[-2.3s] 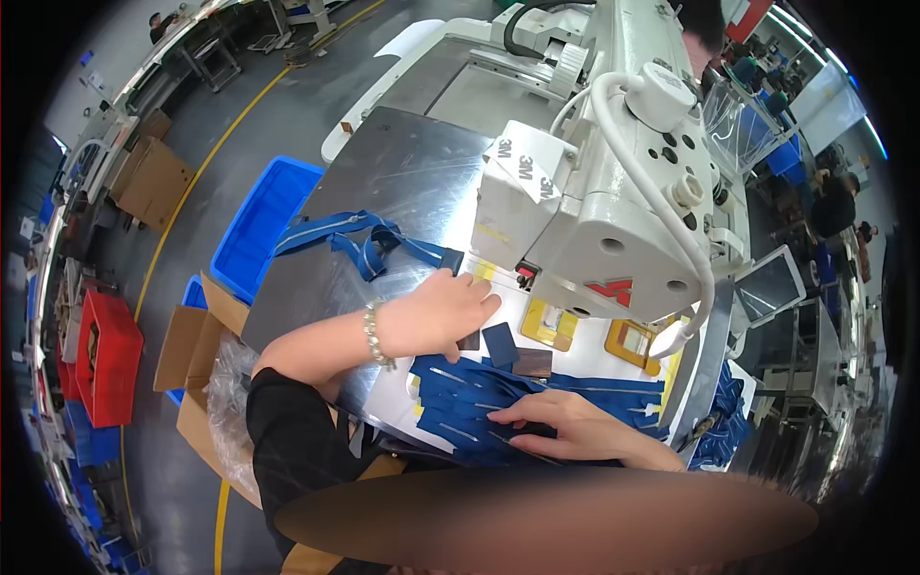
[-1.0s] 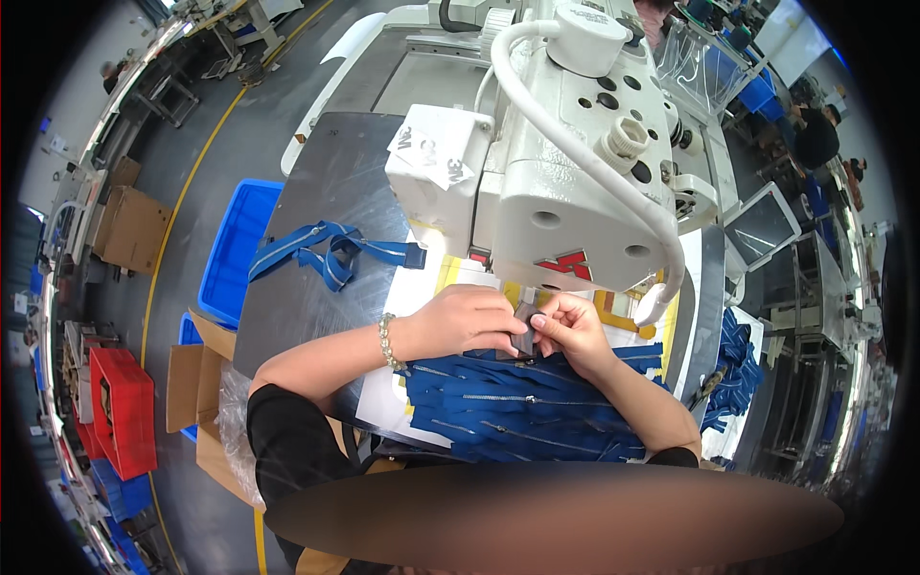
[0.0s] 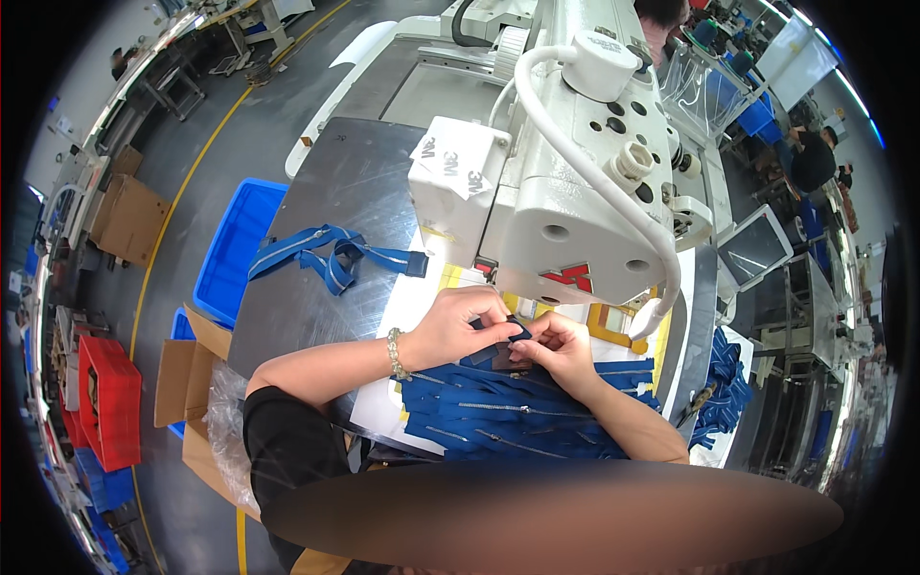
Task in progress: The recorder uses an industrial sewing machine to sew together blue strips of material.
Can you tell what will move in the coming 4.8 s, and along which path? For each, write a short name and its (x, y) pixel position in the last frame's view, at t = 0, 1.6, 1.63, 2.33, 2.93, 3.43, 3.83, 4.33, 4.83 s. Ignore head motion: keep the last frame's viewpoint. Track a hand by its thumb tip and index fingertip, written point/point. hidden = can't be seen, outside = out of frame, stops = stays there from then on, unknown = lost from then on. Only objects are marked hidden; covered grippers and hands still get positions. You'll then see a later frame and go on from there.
left hand: (511, 335)/(496, 329) (507, 338)/(481, 333) (509, 337)/(483, 335) (512, 329)/(494, 331) (514, 328)/(492, 332) (512, 325)/(493, 329) (513, 328)/(494, 331) (511, 357)/(491, 350) (516, 338)/(494, 340)
right hand: (517, 347)/(523, 338) (520, 344)/(524, 342) (521, 342)/(524, 340) (519, 333)/(520, 331) (520, 333)/(522, 331) (522, 331)/(522, 331) (521, 335)/(522, 334) (516, 365)/(529, 361) (515, 349)/(532, 353)

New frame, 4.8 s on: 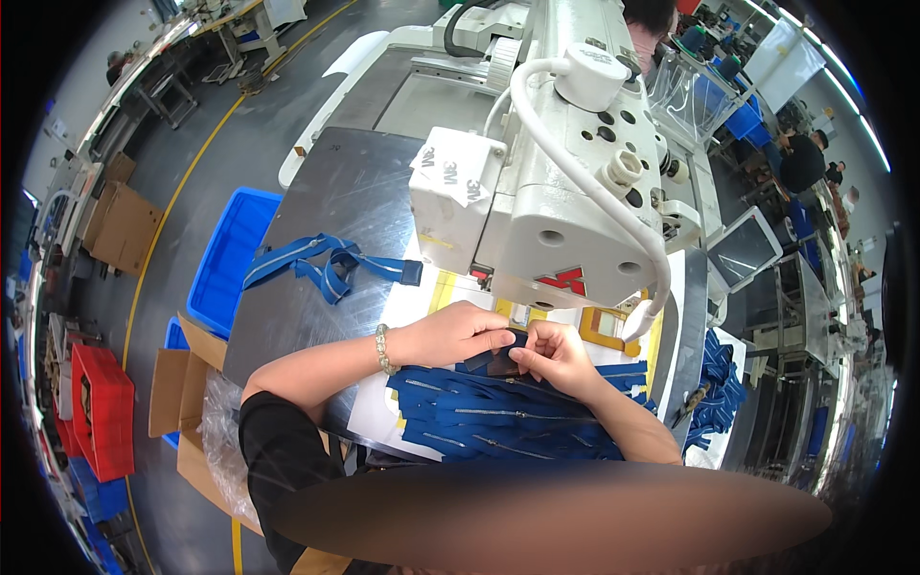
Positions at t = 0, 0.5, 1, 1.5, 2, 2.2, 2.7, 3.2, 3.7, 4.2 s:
small dark blue fabric tab: (517, 339) (515, 339) (514, 330) (513, 333) (512, 343) (511, 342) (511, 341) (510, 338) (521, 316) (523, 310)
left hand: (511, 343)/(489, 346) (509, 341)/(488, 342) (509, 334)/(481, 338) (510, 346)/(484, 350) (508, 341)/(490, 344) (505, 344)/(485, 347) (505, 345)/(482, 345) (508, 355)/(483, 357) (499, 350)/(494, 336) (494, 350)/(512, 311)
right hand: (509, 355)/(527, 358) (504, 351)/(519, 357) (512, 338)/(521, 346) (517, 335)/(525, 342) (511, 351)/(518, 356) (509, 355)/(516, 359) (507, 351)/(516, 357) (515, 345)/(521, 352) (528, 311)/(529, 328) (524, 307)/(525, 322)

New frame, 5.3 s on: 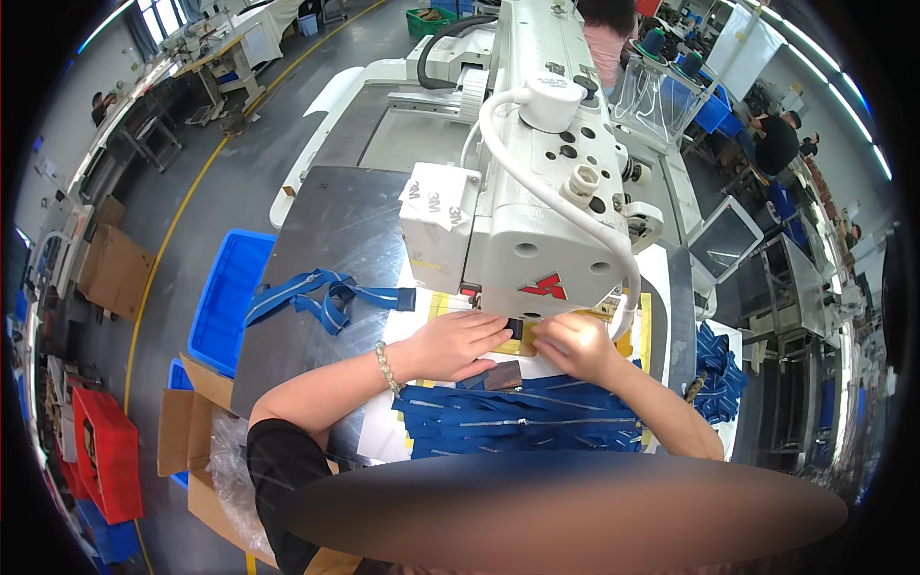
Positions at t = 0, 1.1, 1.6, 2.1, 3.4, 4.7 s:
blue zipper strip: hidden hidden hidden hidden (542, 408) (537, 333)
left hand: (489, 366)/(505, 332) (487, 360)/(502, 336) (489, 359)/(477, 350) (490, 362)/(476, 356) (489, 357)/(487, 348) (488, 353)/(491, 344)
right hand: (537, 346)/(536, 330) (552, 360)/(530, 337) (552, 369)/(528, 341) (549, 363)/(522, 340) (516, 439)/(518, 422) (550, 344)/(537, 321)

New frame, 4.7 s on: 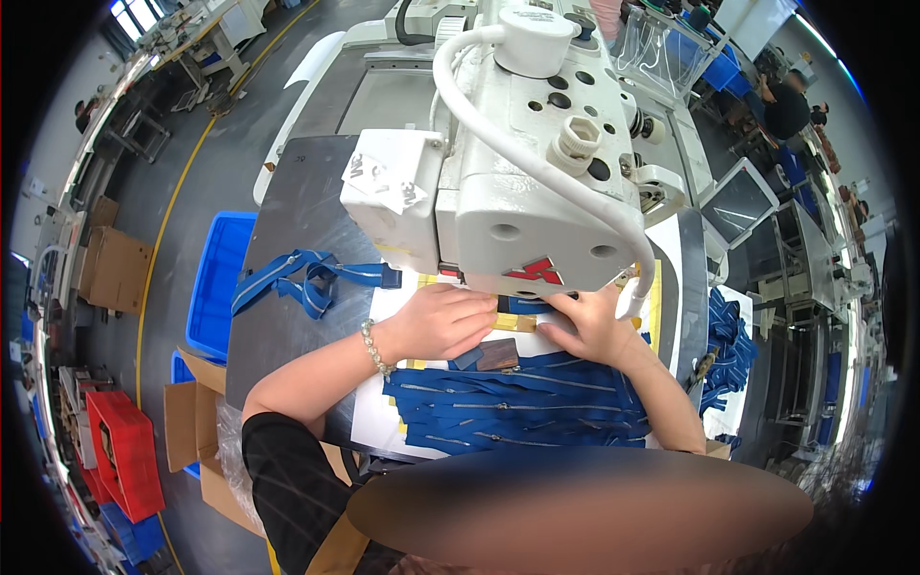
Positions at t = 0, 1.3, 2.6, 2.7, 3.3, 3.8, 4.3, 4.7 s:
blue zipper strip: (538, 305) (559, 304) (548, 307) (548, 306) (549, 308) (551, 314) stops
left hand: (484, 328)/(487, 318) (480, 335)/(486, 326) (486, 405)/(523, 344) (486, 407)/(522, 345) (485, 409)/(520, 349) (481, 414)/(521, 352) stops
right hand: (552, 316)/(537, 292) (537, 248)/(536, 214) (570, 332)/(550, 315) (571, 333)/(552, 317) (570, 335)/(554, 320) (571, 332)/(555, 313) (571, 333)/(553, 320) (574, 333)/(556, 321)

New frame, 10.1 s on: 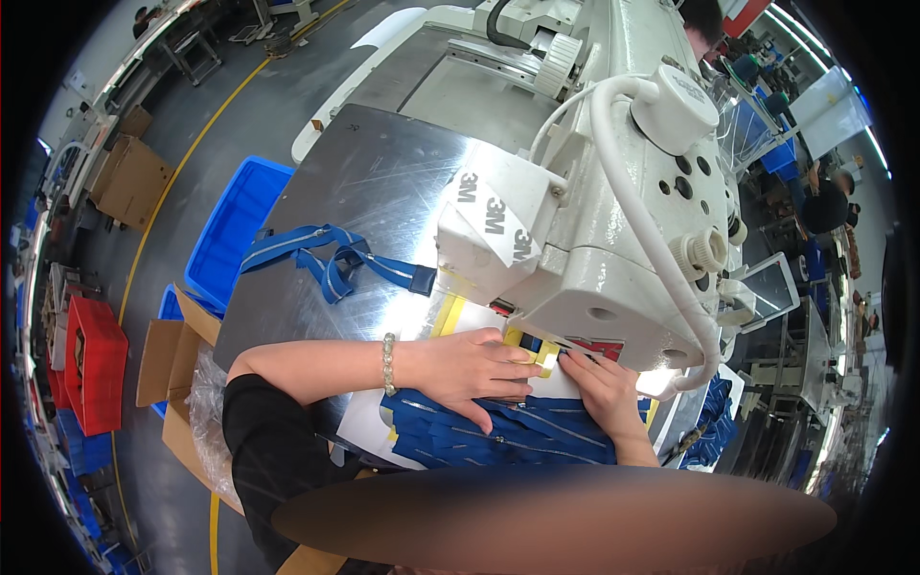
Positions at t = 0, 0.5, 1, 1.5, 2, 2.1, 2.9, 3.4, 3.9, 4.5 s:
left hand: (479, 432)/(528, 389) (495, 434)/(523, 385) (496, 400)/(524, 360) (493, 354)/(524, 335) (491, 342)/(525, 335) (491, 342)/(527, 336) (498, 351)/(525, 331) (501, 350)/(519, 333) (499, 352)/(523, 333) (495, 345)/(521, 338)
right hand: (580, 377)/(566, 360) (579, 379)/(566, 359) (561, 377)/(555, 358) (558, 376)/(555, 358) (557, 374)/(557, 358) (558, 374)/(557, 357) (551, 368)/(550, 354) (552, 374)/(546, 354) (562, 366)/(558, 350) (559, 347)/(543, 336)

